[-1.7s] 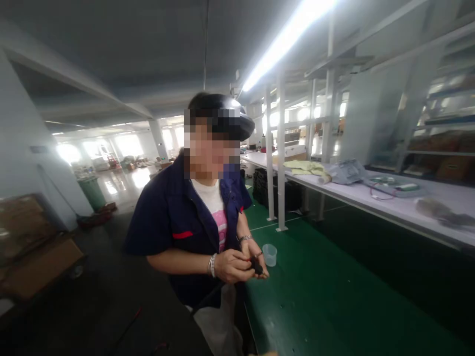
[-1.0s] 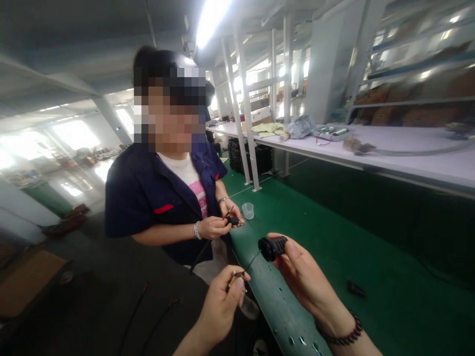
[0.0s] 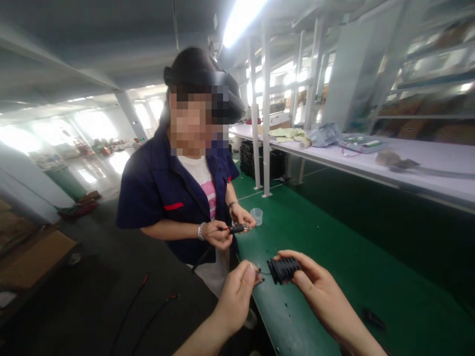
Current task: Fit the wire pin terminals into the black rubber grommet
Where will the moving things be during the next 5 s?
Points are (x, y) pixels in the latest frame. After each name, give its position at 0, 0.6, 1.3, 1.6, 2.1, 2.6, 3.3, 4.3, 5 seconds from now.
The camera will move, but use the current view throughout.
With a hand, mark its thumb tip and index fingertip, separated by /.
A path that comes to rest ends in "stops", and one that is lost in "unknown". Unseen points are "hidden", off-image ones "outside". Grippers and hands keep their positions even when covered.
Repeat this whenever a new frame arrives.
black cable with pin terminals: (257, 273) (255, 263) (270, 271) (279, 274) (275, 269) (262, 263) (268, 277) (280, 288) (275, 272)
black ribbed rubber grommet: (284, 269) (280, 263) (298, 269) (311, 273) (296, 271) (283, 267) (283, 269) (295, 274) (279, 249)
left hand: (254, 266)/(256, 285) (251, 255)/(252, 274) (265, 264)/(267, 281) (276, 269)/(275, 284) (272, 265)/(274, 282) (260, 261)/(270, 263) (280, 285)/(271, 250) (293, 286)/(300, 278) (280, 244)/(283, 252)
right hand: (292, 273)/(277, 259) (281, 276)/(275, 257) (308, 262)/(294, 256) (323, 265)/(306, 257) (306, 278)/(304, 255) (288, 276)/(292, 258) (287, 272)/(286, 257) (298, 278)/(292, 257) (277, 282)/(271, 269)

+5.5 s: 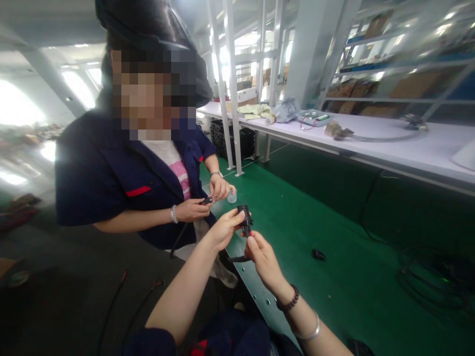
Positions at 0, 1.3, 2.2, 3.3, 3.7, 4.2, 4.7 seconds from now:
black cable with pin terminals: (247, 235) (248, 252) (319, 330) (342, 313) (282, 269) (280, 268) (300, 279)
black ribbed rubber grommet: (244, 219) (250, 228) hidden hidden hidden hidden hidden
black ribbed rubber grommet: (360, 348) (360, 348) (360, 348) (360, 348) (360, 348) (310, 301) (327, 273)
left hand: (246, 214)/(248, 216) (246, 232)/(260, 219) (258, 339)/(254, 345) (322, 317)/(331, 325) (281, 284)/(278, 279) (280, 280)/(276, 280) (291, 286)/(293, 259)
right hand: (250, 237)/(240, 238) (246, 242)/(245, 253) unknown

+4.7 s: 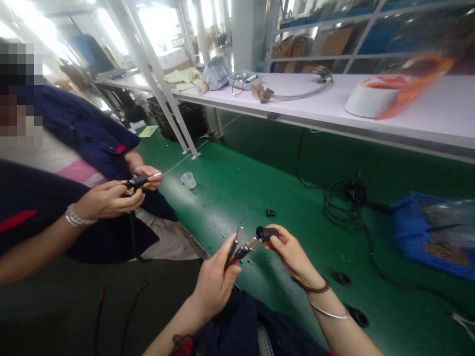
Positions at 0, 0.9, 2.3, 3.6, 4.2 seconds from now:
black cable with pin terminals: (240, 252) (189, 256) (199, 266) (219, 264) (227, 278)
black ribbed rubber grommet: (267, 234) (222, 280) (211, 288) (208, 284) (207, 281)
left hand: (232, 262)/(235, 236) (193, 259)/(207, 246) (195, 279)/(211, 280) (214, 272)/(224, 279) (217, 270)/(226, 287)
right hand: (265, 237)/(261, 232) (217, 248)/(218, 248) (200, 264)/(203, 269) (239, 254)/(238, 233) (237, 257)/(234, 230)

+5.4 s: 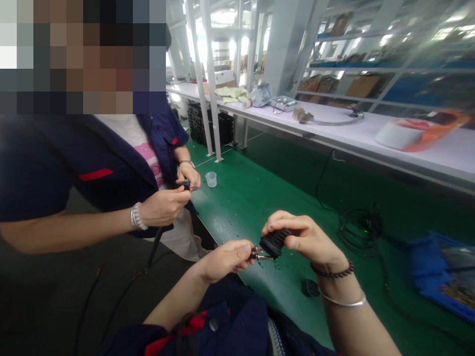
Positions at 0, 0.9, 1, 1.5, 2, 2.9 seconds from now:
black cable with pin terminals: (255, 254) (255, 251) (254, 250) (249, 248) (251, 239) (246, 238)
black ribbed rubber grommet: (275, 242) (276, 238) (275, 238) (267, 244) (297, 230) (267, 252)
left hand: (253, 246)/(250, 262) (252, 254)/(247, 266) (253, 251)/(246, 264) (260, 252)/(260, 258) (253, 245)/(253, 247) (250, 243)/(250, 244)
right hand: (287, 243)/(269, 231) (290, 240)/(272, 224) (287, 242)/(269, 224) (274, 248)/(261, 232) (302, 217)/(293, 212) (252, 248)/(255, 255)

